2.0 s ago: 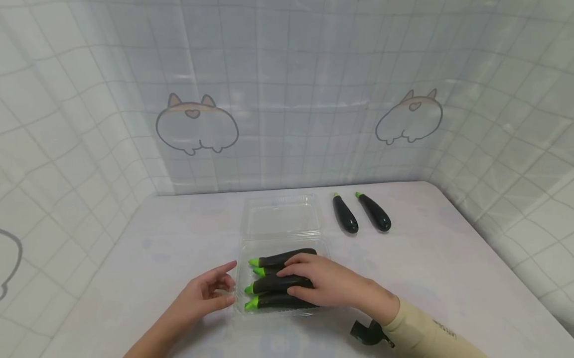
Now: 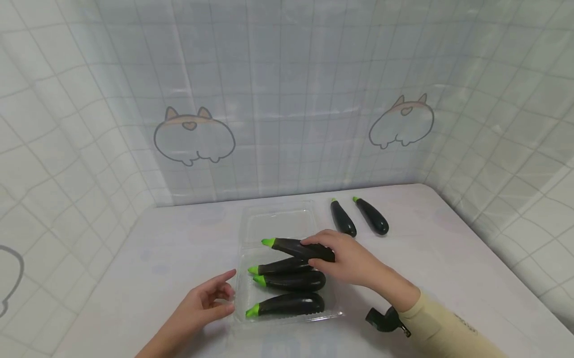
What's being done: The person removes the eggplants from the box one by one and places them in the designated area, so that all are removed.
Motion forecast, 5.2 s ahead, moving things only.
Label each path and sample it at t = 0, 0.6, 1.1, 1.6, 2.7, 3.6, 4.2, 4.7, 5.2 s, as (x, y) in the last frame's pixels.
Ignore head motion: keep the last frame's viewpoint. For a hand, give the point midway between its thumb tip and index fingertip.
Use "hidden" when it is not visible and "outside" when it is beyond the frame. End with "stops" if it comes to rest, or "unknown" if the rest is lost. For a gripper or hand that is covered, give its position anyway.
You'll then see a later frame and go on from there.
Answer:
dark purple eggplant with green stem: (300, 249) (329, 227) (351, 214) (370, 208) (396, 205) (398, 205) (396, 208) stops
right hand: (299, 256) (326, 234) (347, 220) (367, 212) (393, 206) stops

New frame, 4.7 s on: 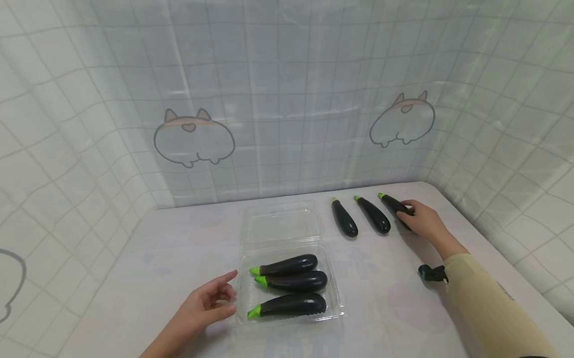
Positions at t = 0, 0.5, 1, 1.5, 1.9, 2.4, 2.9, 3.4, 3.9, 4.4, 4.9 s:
right hand: (396, 208) (397, 208) (400, 203) (404, 199) (390, 202) (363, 212) (349, 218) (332, 228) (313, 244) (290, 271) (281, 293)

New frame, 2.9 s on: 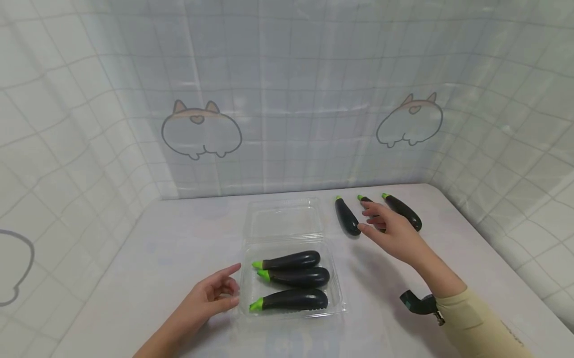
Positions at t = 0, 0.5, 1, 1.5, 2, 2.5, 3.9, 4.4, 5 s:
dark purple eggplant with green stem: (291, 300) (291, 300) (291, 300) (291, 300) (291, 300) (290, 300) (290, 296) (288, 291) (291, 283)
right hand: (354, 216) (337, 226) (317, 241) (294, 267) (284, 287) (282, 300) (281, 304) (280, 296) (279, 287)

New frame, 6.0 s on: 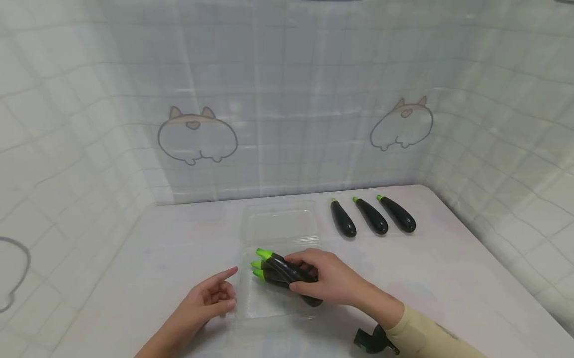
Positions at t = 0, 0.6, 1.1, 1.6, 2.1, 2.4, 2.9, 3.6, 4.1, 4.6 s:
dark purple eggplant with green stem: (291, 275) (305, 261) (325, 254) (343, 253) (359, 257) (367, 259) (371, 265) stops
right hand: (279, 275) (294, 262) (314, 255) (332, 250) (347, 253) (354, 255) (358, 261) stops

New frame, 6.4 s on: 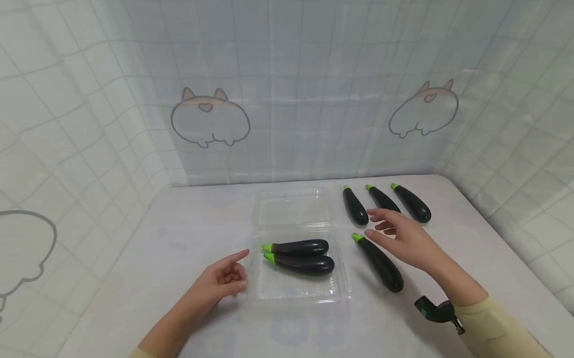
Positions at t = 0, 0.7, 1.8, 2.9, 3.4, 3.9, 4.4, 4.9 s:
dark purple eggplant with green stem: (300, 264) (300, 264) (300, 264) (297, 264) (295, 271) (294, 272) (298, 261) (309, 249)
right hand: (361, 224) (338, 226) (306, 237) (287, 268) (286, 276) (283, 276) (288, 264) (301, 253)

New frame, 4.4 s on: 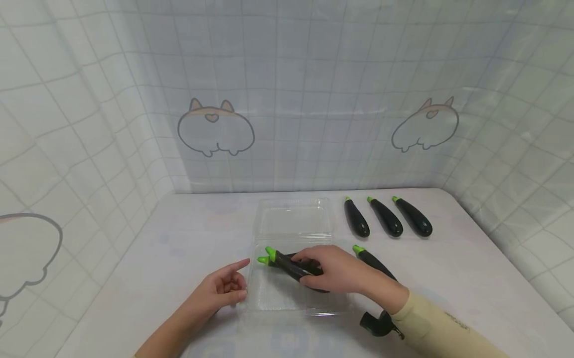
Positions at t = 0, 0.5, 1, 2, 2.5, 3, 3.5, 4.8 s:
dark purple eggplant with green stem: (299, 271) (311, 259) (325, 254) (365, 250) (383, 252) (398, 255) (405, 259) (408, 266)
right hand: (289, 274) (303, 263) (316, 258) (356, 251) (374, 250) (389, 253) (396, 255) (399, 263)

